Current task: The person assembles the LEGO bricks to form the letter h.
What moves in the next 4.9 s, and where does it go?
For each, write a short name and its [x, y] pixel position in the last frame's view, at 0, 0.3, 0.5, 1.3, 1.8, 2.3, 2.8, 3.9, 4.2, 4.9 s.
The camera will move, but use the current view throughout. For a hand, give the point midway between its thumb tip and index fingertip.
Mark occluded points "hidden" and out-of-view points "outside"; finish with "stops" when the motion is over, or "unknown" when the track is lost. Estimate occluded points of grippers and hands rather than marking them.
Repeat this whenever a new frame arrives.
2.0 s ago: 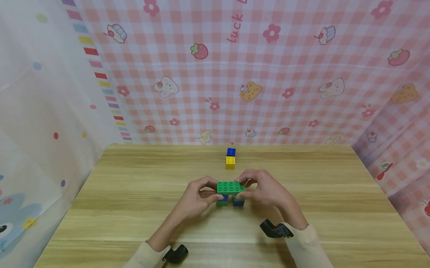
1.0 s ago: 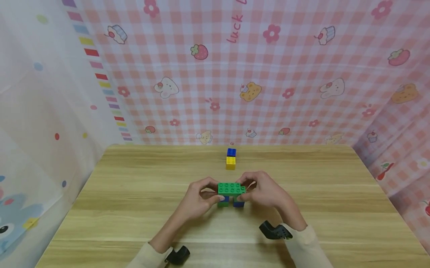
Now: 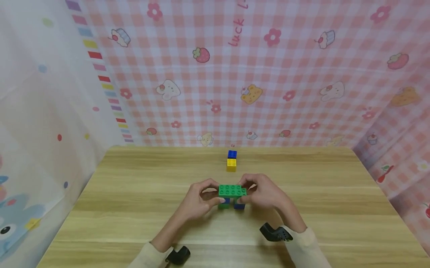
yellow square LEGO brick: [232, 165] [232, 165] [232, 165] [232, 165] [232, 165] [232, 165] [231, 165] [235, 171] [235, 174] [237, 178]
right hand: [236, 193] [234, 193] [235, 187] [239, 171] [236, 169] [235, 164] [231, 164] [234, 169] [233, 172] [234, 176]

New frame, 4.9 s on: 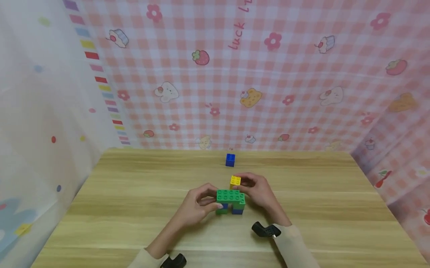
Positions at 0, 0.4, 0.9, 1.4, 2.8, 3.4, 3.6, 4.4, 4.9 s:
yellow square LEGO brick: [235, 182] [237, 178] [237, 176] [233, 175] [225, 187] [223, 190] stops
right hand: [233, 179] [235, 175] [234, 172] [229, 173] [222, 186] [220, 188] stops

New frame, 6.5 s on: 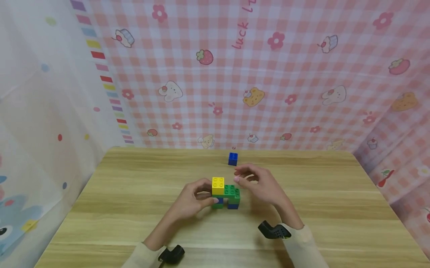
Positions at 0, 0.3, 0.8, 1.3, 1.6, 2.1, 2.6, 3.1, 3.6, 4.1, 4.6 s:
blue square LEGO brick: [233, 159] [233, 159] [233, 159] [233, 159] [233, 159] [232, 159] [230, 162] [233, 165] [236, 168] [235, 169] [233, 171]
right hand: [232, 173] [234, 170] [237, 164] [238, 160] [236, 159] [230, 157] [229, 159] [231, 162] [234, 164] [233, 166] [232, 168]

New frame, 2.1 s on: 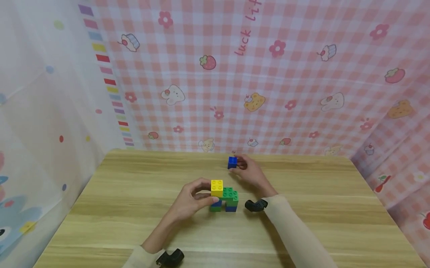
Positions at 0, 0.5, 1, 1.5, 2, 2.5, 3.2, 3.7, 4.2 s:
blue square LEGO brick: [232, 162] [231, 165] [234, 168] [237, 171] [236, 172] [235, 174] stops
right hand: [231, 161] [229, 162] [231, 165] [234, 168] [234, 170] [232, 171] [231, 171] stops

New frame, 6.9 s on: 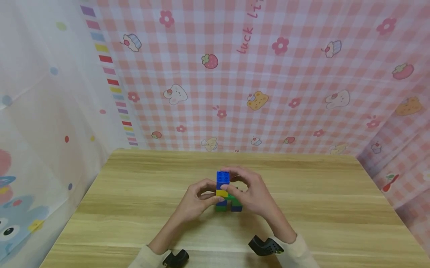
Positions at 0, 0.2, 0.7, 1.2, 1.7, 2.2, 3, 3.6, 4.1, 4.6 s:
green and blue LEGO arch assembly: [229, 199] [229, 199] [229, 199] [229, 198] [229, 198] [230, 198] [231, 196] [231, 194] [231, 189] [234, 188]
yellow square LEGO brick: [222, 193] [222, 193] [222, 193] [222, 193] [222, 193] [223, 192] [223, 192] [224, 188] [224, 181] [227, 179]
blue square LEGO brick: [223, 179] [223, 179] [223, 180] [223, 180] [223, 179] [223, 179] [224, 178] [224, 174] [224, 166] [227, 164]
left hand: [221, 190] [221, 190] [221, 190] [220, 190] [221, 190] [222, 189] [222, 188] [221, 186] [221, 182] [223, 181]
right hand: [220, 176] [220, 176] [220, 177] [220, 177] [222, 177] [232, 176] [232, 192] [233, 190] [234, 184] [237, 185]

